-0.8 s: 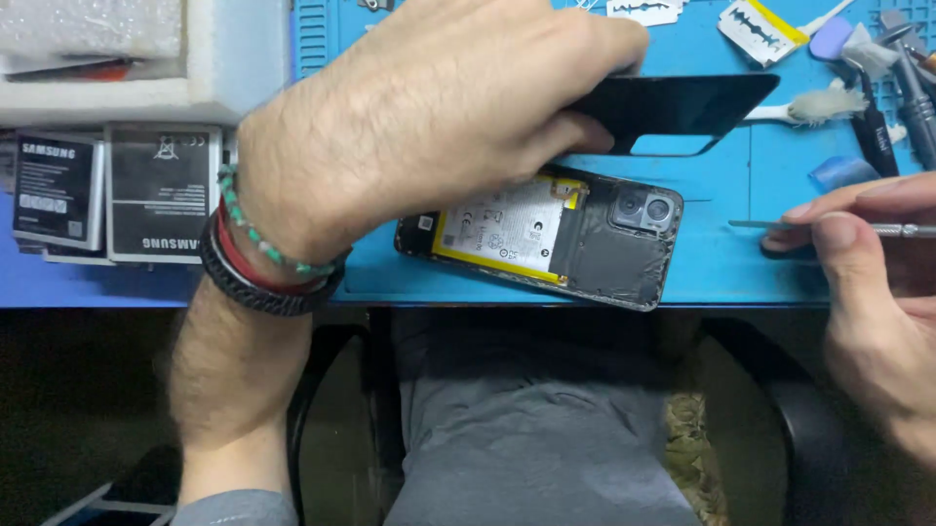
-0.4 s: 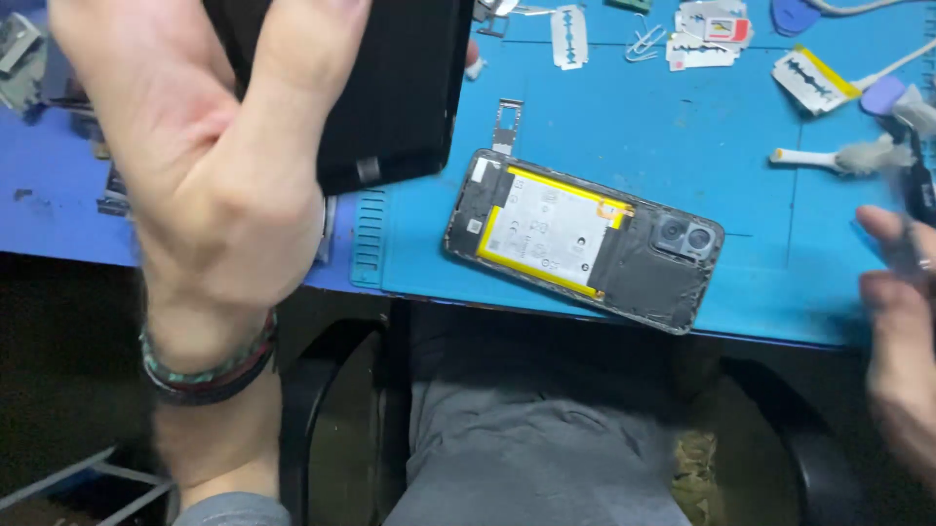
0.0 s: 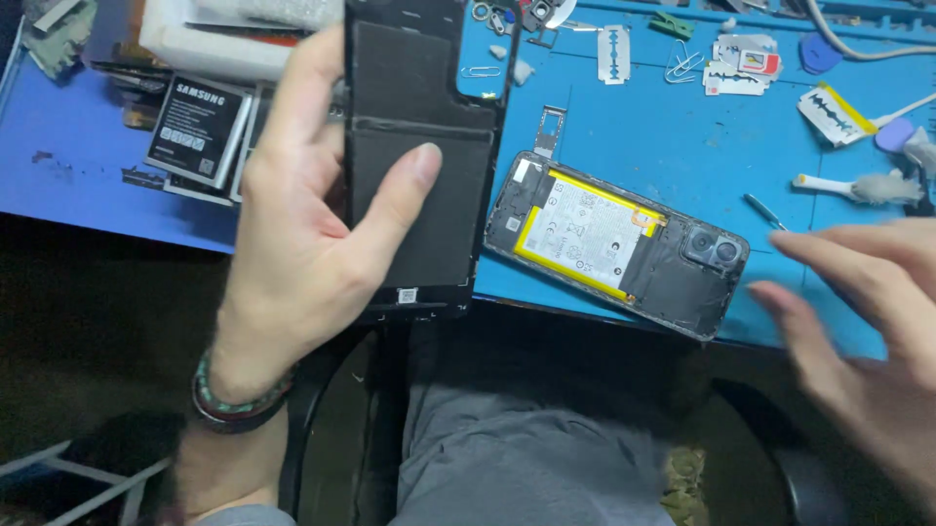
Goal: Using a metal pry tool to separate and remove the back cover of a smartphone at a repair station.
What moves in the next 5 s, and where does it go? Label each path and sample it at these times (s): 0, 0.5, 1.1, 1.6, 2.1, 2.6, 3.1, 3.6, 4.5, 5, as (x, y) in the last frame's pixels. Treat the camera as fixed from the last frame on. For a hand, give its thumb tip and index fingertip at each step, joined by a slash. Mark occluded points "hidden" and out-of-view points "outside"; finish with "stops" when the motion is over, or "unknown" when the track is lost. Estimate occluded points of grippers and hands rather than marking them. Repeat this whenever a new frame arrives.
black phone back cover: (424, 153) (404, 161) (461, 194) (477, 204) (517, 163) (518, 124) (532, 144) (500, 183) (493, 176) (498, 174)
opened smartphone with yellow-edged battery: (614, 245) (618, 242) (711, 252) stops
SIM card tray: (550, 131) (550, 131) (550, 131) (554, 117) (622, 98) (658, 91) (694, 100) (706, 106) (535, 151) (493, 164)
left hand: (425, 147)/(374, 18) (392, 176)/(273, 27) (442, 206)/(373, 63) (459, 200)/(433, 82) (509, 152)/(498, 37) (525, 120)/(480, 11) (550, 114)/(528, 43) (507, 146)/outside (492, 268)/(505, 278) (501, 290)/(492, 246)
right hand: (762, 293)/(782, 228) (610, 302)/(627, 180) (552, 172)/(561, 93) (545, 153)/(572, 91) (610, 116)/(639, 69) (648, 110)/(682, 64) (680, 122)/(719, 70) (690, 126)/(731, 72) (532, 154)/(544, 118) (570, 117)/(595, 85)

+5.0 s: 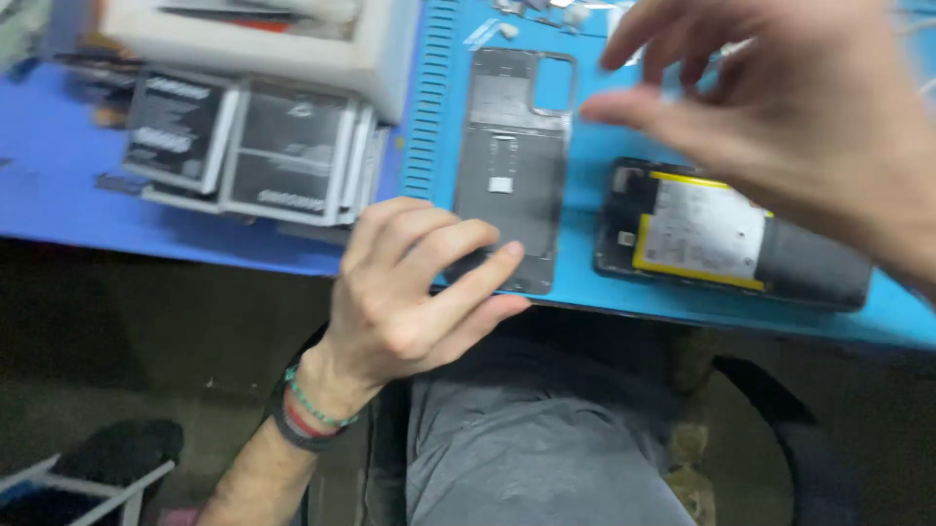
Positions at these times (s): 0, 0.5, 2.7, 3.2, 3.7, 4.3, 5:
opened smartphone with yellow-edged battery: (731, 237) (731, 237) hidden (740, 254) (717, 251) (721, 245) (695, 233)
metal pry tool: (898, 281) (898, 281) hidden outside (910, 191) (871, 225) (781, 235)
left hand: (527, 302)/(514, 253) (736, 321)/(819, 157) (495, 240)/(420, 145) (640, 264)/(649, 257) (615, 378)/(644, 394) (683, 412)/(693, 414) (662, 413)/(677, 410)
right hand: (589, 109)/(617, 72) (930, 289)/(934, 280) unknown

